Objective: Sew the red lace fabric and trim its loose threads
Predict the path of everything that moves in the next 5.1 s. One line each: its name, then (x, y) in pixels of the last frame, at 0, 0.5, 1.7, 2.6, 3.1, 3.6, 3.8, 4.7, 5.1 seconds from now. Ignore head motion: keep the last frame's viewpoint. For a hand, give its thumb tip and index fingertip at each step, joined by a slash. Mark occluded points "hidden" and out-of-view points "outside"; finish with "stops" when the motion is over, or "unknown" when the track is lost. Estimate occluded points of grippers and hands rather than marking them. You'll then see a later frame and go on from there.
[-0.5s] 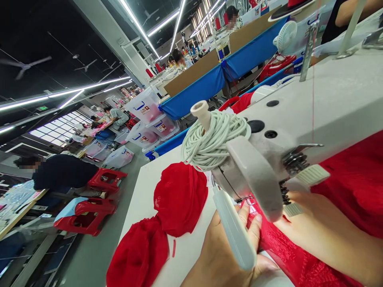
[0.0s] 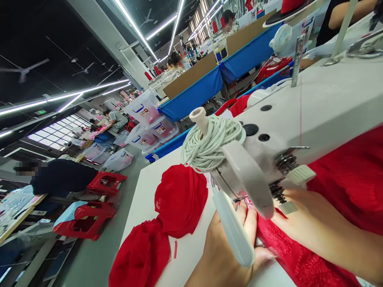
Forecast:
red lace fabric piece: (296, 257) (316, 270) (315, 266) (307, 257) (302, 251) (300, 249) (301, 250) (300, 249) (274, 235)
left hand: (278, 264)/(255, 205) (288, 273)/(260, 212) (282, 259)/(261, 210) (277, 251)/(256, 204) (272, 251)/(254, 201) (271, 250)/(255, 202) (269, 248)/(254, 202) (271, 251)/(257, 204) (276, 277)/(254, 230)
right hand: (274, 204)/(262, 207) (274, 200)/(270, 211) (274, 194)/(272, 207) (273, 196)/(272, 208) (274, 197)/(272, 205) (276, 187)/(277, 201) (277, 188)/(275, 200) unknown

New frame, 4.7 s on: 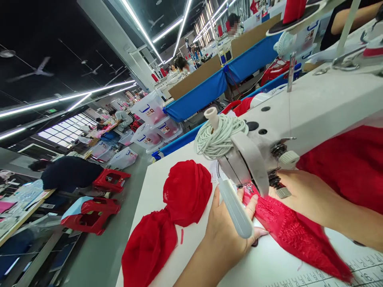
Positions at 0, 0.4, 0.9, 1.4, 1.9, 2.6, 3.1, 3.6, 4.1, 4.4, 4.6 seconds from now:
red lace fabric piece: (293, 231) (271, 222) outside outside outside outside outside outside outside outside outside
left hand: (268, 234)/(256, 195) (272, 254)/(253, 217) (233, 247)/(230, 233) (253, 264)/(238, 257) (271, 272)/(254, 254) outside/(282, 276) (267, 268)/(259, 264) outside/(279, 274) (259, 270)/(276, 268) (264, 263)/(272, 263) (255, 253)/(261, 250)

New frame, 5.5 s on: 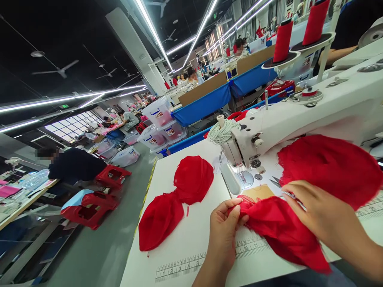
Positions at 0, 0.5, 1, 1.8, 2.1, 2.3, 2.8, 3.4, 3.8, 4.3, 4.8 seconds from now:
red lace fabric piece: (281, 229) (282, 232) (280, 224) (272, 217) (273, 218) (273, 220) (276, 229) (265, 256) (251, 269) (251, 257) (253, 254)
metal thread snips: (288, 192) (288, 195) (288, 198) (262, 208) (262, 206) (269, 203) (280, 193) (285, 200) stops
left hand: (242, 204)/(242, 202) (246, 207)/(241, 199) (249, 205)/(242, 196) (252, 208)/(247, 198) (255, 209)/(250, 201) (253, 208)/(248, 200) (242, 225)/(235, 214) (229, 256)/(214, 223) (212, 230)/(208, 247) (255, 230)/(248, 209) (237, 213)/(242, 217)

